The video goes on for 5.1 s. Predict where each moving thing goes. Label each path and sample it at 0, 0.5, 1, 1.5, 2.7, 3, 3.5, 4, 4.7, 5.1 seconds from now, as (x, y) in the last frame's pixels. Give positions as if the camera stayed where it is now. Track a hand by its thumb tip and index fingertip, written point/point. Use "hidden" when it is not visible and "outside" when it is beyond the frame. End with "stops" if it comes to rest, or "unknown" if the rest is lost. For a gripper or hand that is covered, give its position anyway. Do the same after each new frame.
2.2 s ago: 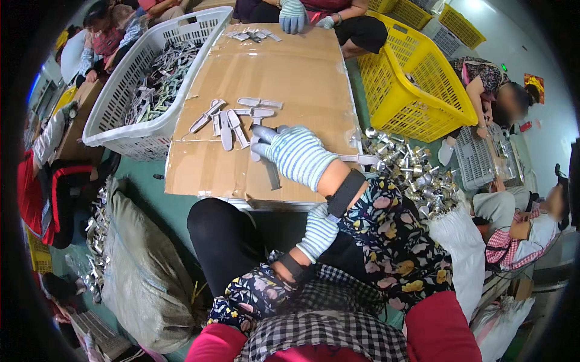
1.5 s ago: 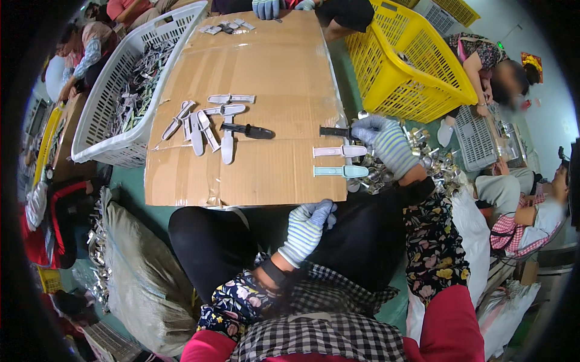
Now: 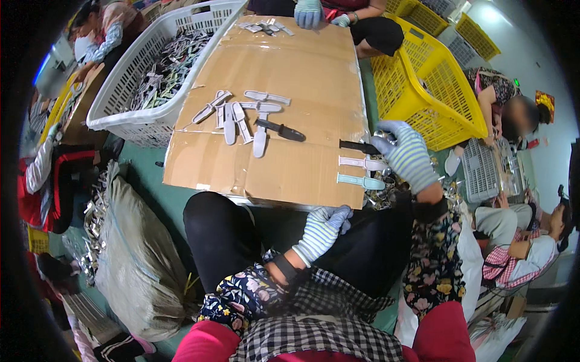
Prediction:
black watch strap: (281, 130) (283, 137) (361, 133) (355, 133) (357, 135) (371, 126) stops
lilac watch strap: (260, 137) (260, 137) (260, 137) (260, 137) (260, 137) (271, 120) (271, 135) (293, 128) (357, 118) (353, 120)
left hand: (346, 209)/(350, 217) (338, 215)/(341, 213) (345, 212)/(349, 218) (344, 213)/(348, 218) (342, 212)/(346, 218) (341, 223)/(346, 216) (335, 217)/(340, 200) (340, 210)/(345, 217) (341, 218)/(345, 220) (341, 219)/(345, 219)
right hand: (370, 141)/(376, 129) (300, 140)/(302, 137) (374, 135)/(374, 133) (367, 134)/(367, 131) (368, 130)/(371, 123) (276, 162)/(278, 144) (276, 152)/(273, 126) (321, 130)/(318, 132) (372, 117)/(370, 115) (367, 118)/(367, 118)

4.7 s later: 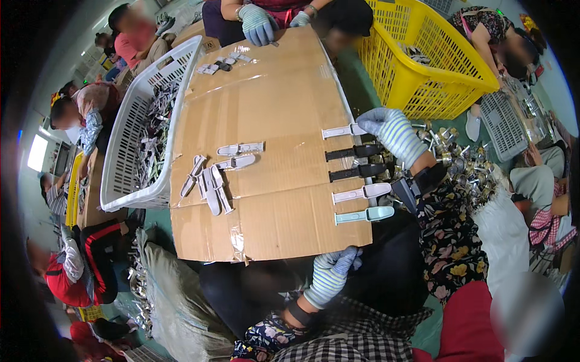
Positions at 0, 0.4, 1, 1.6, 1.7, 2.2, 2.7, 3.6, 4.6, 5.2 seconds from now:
lilac watch strap: (241, 148) (241, 148) (241, 148) (229, 158) (231, 161) (245, 184) (357, 107) (336, 119) stops
left hand: (352, 252)/(358, 252) (352, 253)/(357, 251) (352, 248)/(359, 250) (361, 240)/(362, 233) (367, 233)/(369, 223) (358, 239)/(364, 237) (353, 252)/(359, 253) (351, 256)/(357, 250) (353, 252)/(359, 248) (352, 248)/(359, 249)
right hand: (362, 125)/(360, 122) (356, 127)/(357, 125) (358, 127)/(358, 123) (228, 156)/(238, 141) (234, 150)/(242, 136) (253, 169)/(239, 151) (371, 102)/(369, 102) (349, 111)/(351, 110) (321, 154)/(344, 110) (320, 155)/(342, 105)

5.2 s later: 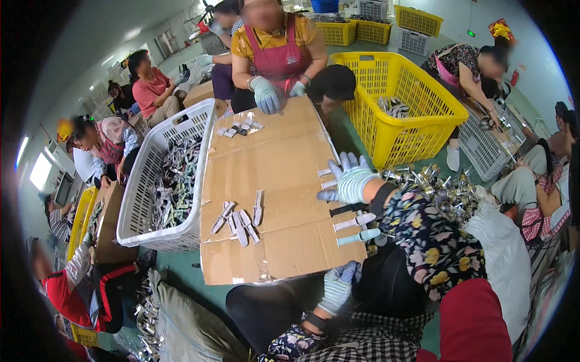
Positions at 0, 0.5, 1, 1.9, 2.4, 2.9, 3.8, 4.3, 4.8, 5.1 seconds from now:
metal cylinder fixture with stem: hidden hidden hidden hidden (440, 214) (418, 226) (344, 225) stops
left hand: (353, 263)/(359, 263) (341, 255)/(346, 258) (335, 266)/(333, 271) (343, 268)/(347, 270) (354, 258)/(360, 260) (357, 258)/(361, 260) (359, 260)/(366, 265) (358, 256)/(365, 266) (353, 242)/(360, 254) (350, 238)/(358, 251)
right hand: (322, 194)/(336, 157) (444, 152)/(449, 117) (379, 277)/(384, 268) (378, 252)/(382, 244) (440, 227)/(448, 202) (420, 244)/(429, 213) (352, 236)/(343, 213) (354, 238)/(343, 213) (365, 241)/(344, 216) (353, 239)/(339, 218)

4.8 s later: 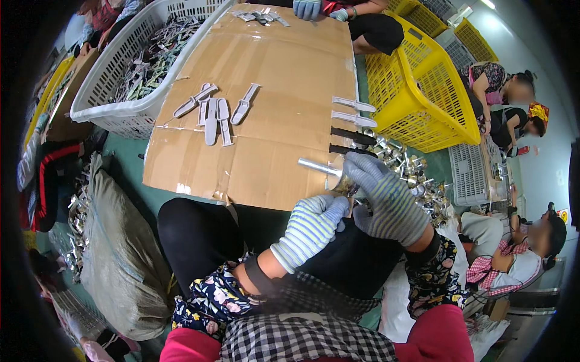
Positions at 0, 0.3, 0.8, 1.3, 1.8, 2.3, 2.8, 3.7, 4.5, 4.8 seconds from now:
metal cylinder fixture with stem: (344, 176) (339, 177) (338, 176) (341, 165) (345, 150) (353, 132) (350, 120) (345, 107) (343, 89) (331, 81)
left hand: (346, 199)/(346, 217) (346, 193)/(347, 212) (371, 203)/(331, 135) (349, 184)/(338, 143) (341, 142)/(322, 135) (350, 128)/(344, 132) (350, 116)/(346, 118) (310, 34)/(302, 57) (343, 78)/(331, 89) (337, 67)/(327, 74)
right hand: (359, 204)/(352, 164) (346, 195)/(343, 163) (342, 196)/(341, 162) (348, 163)/(353, 139) (345, 169)/(346, 130) (344, 153)/(345, 116) (347, 141)/(346, 117) (349, 125)/(350, 96) (340, 109)/(349, 85) (337, 86)/(346, 66)

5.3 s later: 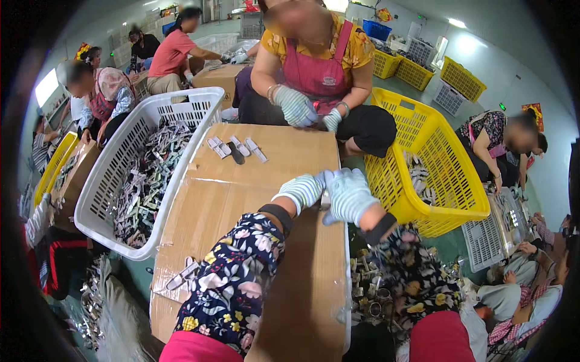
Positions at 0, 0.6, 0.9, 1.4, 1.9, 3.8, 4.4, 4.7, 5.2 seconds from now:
pale pink watch strap: hidden hidden hidden hidden hidden (356, 274) (287, 309) (252, 315) (288, 356)
mint green watch strap: hidden hidden hidden hidden hidden (353, 288) (268, 300) (274, 311) (281, 326)
metal cylinder fixture with stem: (325, 197) (331, 303) (327, 284) (335, 238) hidden (324, 271) (270, 332) (261, 347) outside
left hand: (321, 181)/(315, 185) (333, 294)/(326, 286) (328, 252)/(318, 258) (331, 230)/(318, 230) (335, 186)/(326, 191) (297, 281)/(301, 268) (266, 356)/(259, 355) outside outside
right hand: (327, 217)/(331, 179) (331, 323)/(341, 287) (327, 303)/(340, 262) (335, 261)/(341, 225) (333, 214)/(341, 185) (358, 212)/(330, 224) outside/(322, 359) outside/(315, 353) outside

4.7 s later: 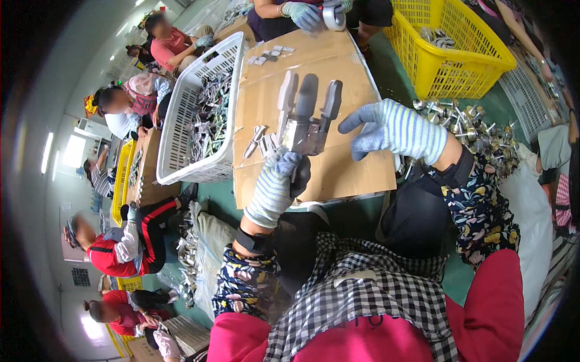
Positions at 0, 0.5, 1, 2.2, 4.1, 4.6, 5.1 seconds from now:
black watch strap: hidden hidden hidden (280, 133) (333, 154) (328, 130) hidden
black watch strap: hidden hidden hidden (305, 120) (322, 149) (351, 122) hidden
pale pink watch strap: (286, 101) (312, 113) (340, 132) (324, 124) hidden hidden (341, 144)
mint green watch strap: (296, 89) (308, 104) (319, 120) (316, 149) (362, 133) (364, 141) (328, 128)
metal cylinder fixture with stem: (303, 136) (296, 151) (303, 185) (312, 167) (352, 163) (347, 162) (353, 164)
left hand: (300, 153)/(304, 168) (280, 170)/(297, 189) (335, 172)/(292, 161) (296, 197)/(299, 158) (313, 170)/(365, 176) (334, 168)/(341, 142) (325, 164)/(355, 169)
right hand: (354, 148)/(348, 135) (343, 152)/(344, 142) (341, 145)/(332, 129) (292, 193)/(308, 118) (347, 194)/(348, 129) (336, 174)/(348, 128) (356, 175)/(349, 131)

